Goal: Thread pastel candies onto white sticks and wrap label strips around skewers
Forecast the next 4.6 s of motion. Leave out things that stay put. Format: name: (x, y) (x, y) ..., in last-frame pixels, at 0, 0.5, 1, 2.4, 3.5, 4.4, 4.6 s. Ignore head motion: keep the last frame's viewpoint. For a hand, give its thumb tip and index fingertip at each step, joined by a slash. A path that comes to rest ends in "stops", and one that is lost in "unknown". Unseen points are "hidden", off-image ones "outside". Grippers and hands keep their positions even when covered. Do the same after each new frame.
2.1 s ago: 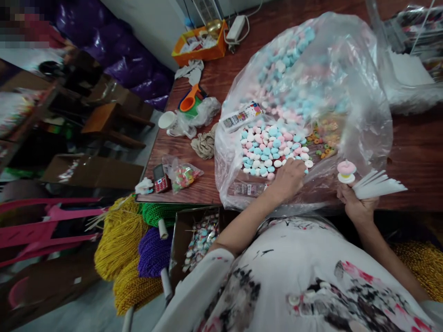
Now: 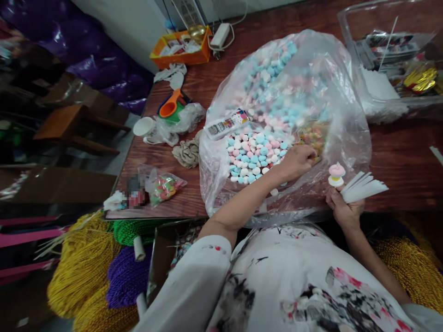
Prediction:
pastel candy skewer on a white stick: (336, 176) (298, 185) (297, 186) hidden (297, 197) (286, 192) (282, 192)
bundle of white sticks: (363, 188) (316, 193) (317, 195) hidden (320, 202) (316, 201) (315, 200)
small orange ring candy: hidden (281, 179) (286, 179) hidden (290, 192) (281, 186) (278, 185)
left hand: (313, 161)/(314, 162) (285, 185)/(283, 180) (286, 184)/(287, 174) (254, 187)/(254, 180) (271, 190)/(263, 174) (272, 183)/(267, 173) (269, 180)/(264, 172)
right hand: (329, 189)/(330, 192) (305, 202)/(311, 211) (301, 201)/(305, 209) unknown

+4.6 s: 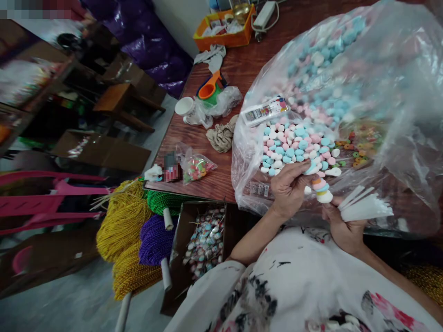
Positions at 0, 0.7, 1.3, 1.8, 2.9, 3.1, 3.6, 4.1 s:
pastel candy skewer on a white stick: (321, 190) (329, 190) (324, 191) (342, 192) (330, 198) (329, 198) (318, 199) (319, 198)
bundle of white sticks: (365, 207) (362, 195) (360, 194) (389, 201) (364, 210) (362, 211) (347, 213) (333, 216)
small orange ring candy: (317, 182) (322, 183) (315, 185) (335, 187) (323, 195) (323, 195) (311, 197) (310, 197)
blue and white marshmallow candy: (311, 169) (314, 172) (320, 176) (325, 178) (314, 189) (313, 189) (302, 192) (302, 197)
left hand: (315, 175)/(312, 166) (316, 179)/(315, 166) (319, 172)/(321, 179) (286, 203)/(286, 189) (275, 188)/(275, 193) (277, 193)/(280, 192) (276, 190)/(280, 193) (279, 193)/(281, 196)
right hand: (325, 204)/(322, 211) (336, 202)/(339, 213) (334, 202)/(333, 207) (352, 207)/(350, 204) (352, 216)/(348, 221) (353, 219)/(347, 222) (351, 216)/(336, 214) (355, 210)/(338, 201)

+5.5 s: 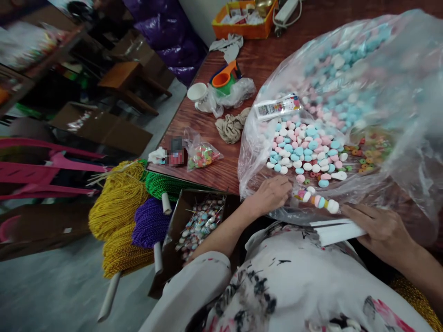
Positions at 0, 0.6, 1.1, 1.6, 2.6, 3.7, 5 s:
pastel candy skewer on a white stick: (320, 202) (323, 200) (327, 201) (328, 200) (336, 193) (342, 198) (347, 206)
bundle of white sticks: (338, 231) (333, 232) (379, 200) (338, 231) (377, 194) (374, 205) (368, 241)
small orange ring candy: (313, 199) (314, 198) (319, 197) (319, 197) (329, 189) (333, 194) (337, 204)
blue and white marshmallow candy: (305, 196) (306, 195) (312, 193) (313, 196) hidden (327, 189) (329, 201)
clear wrapper with colorful printed label: (299, 194) (302, 193) (308, 192) (311, 196) hidden (324, 186) (319, 196)
left hand: (285, 193)/(289, 192) (297, 199)/(302, 191) (305, 186)/(306, 184) (314, 208)/(315, 201) (320, 189)/(346, 166) (310, 190)/(318, 184) (310, 197)/(310, 191)
right hand: (355, 219)/(341, 209) (354, 217)/(343, 207) (352, 214)/(344, 217) (363, 212)/(347, 206) (354, 205)/(351, 209) (361, 212)/(356, 213) (380, 221)/(370, 213)

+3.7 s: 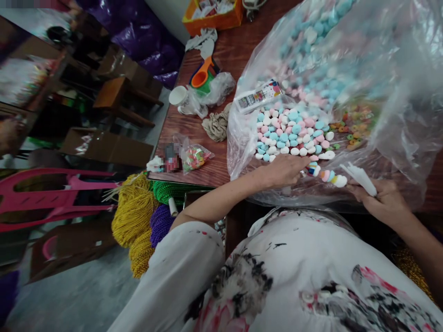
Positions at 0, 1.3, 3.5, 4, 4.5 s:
pastel candy skewer on a white stick: (330, 177) (335, 185) (362, 150) hidden hidden
bundle of white sticks: (361, 179) (357, 214) (416, 168) hidden hidden
small orange ring candy: (322, 174) (326, 184) (363, 145) hidden hidden
blue and white marshmallow candy: (315, 171) (317, 182) (364, 133) hidden hidden
clear wrapper with colorful printed label: (311, 169) (309, 179) (333, 169) (336, 169) (320, 165)
left hand: (298, 175)/(306, 168) (299, 181)/(300, 176) (320, 176)/(317, 177) (324, 168)/(308, 180) (307, 172)/(317, 167)
right hand: (349, 188)/(345, 190) (367, 194)/(357, 187) (346, 173)/(346, 165) unknown

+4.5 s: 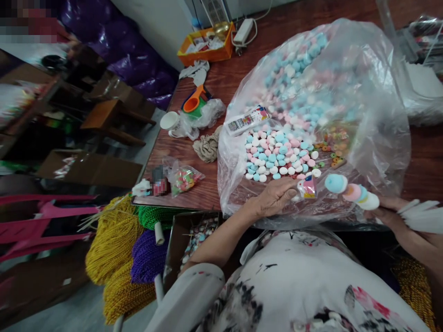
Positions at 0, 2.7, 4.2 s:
clear wrapper with colorful printed label: (307, 187) (324, 204) (305, 192)
left hand: (294, 195)/(304, 188) (314, 203)/(310, 202) (307, 206)/(306, 197)

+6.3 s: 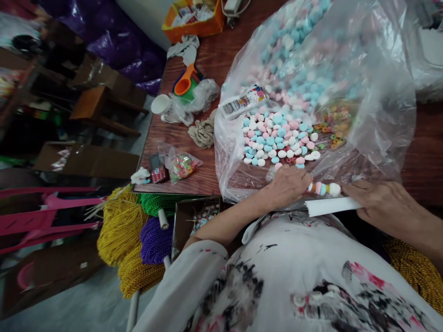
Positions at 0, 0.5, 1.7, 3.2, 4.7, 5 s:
pastel candy skewer on a white stick: (322, 189) (315, 188) (301, 168) (296, 164) stops
bundle of white sticks: (332, 206) (326, 202) (336, 164) (304, 186) (320, 167) (339, 170)
clear wrapper with colorful printed label: (310, 186) (310, 186) (294, 156) (283, 156) (287, 153) (285, 153)
left hand: (311, 193)/(304, 181) (309, 186)/(307, 179) (287, 136)/(296, 153) (273, 118)/(279, 145) (288, 127)/(292, 149) (280, 126)/(289, 149)
right hand: (359, 195)/(345, 196) (340, 199)/(331, 201) (306, 184)/(308, 195) (316, 186)/(305, 176) (297, 181)/(303, 193) (310, 188)/(304, 191)

